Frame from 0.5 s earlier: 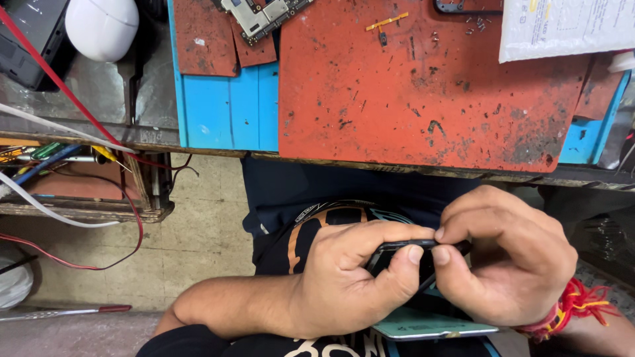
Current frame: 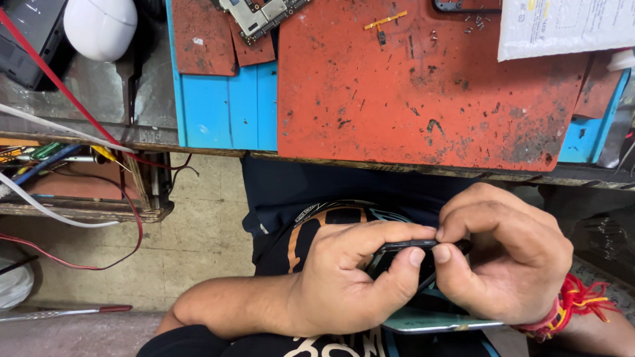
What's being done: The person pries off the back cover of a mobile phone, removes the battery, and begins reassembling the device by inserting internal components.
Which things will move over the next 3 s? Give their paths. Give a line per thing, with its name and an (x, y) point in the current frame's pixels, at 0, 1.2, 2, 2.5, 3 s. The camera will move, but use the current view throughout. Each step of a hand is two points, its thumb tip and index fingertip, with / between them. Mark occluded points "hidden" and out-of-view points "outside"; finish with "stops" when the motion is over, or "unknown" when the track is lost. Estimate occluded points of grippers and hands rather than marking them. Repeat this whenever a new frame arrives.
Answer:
right hand: (438, 241)/(449, 230) (437, 253)/(441, 240) (438, 249)/(443, 232) stops

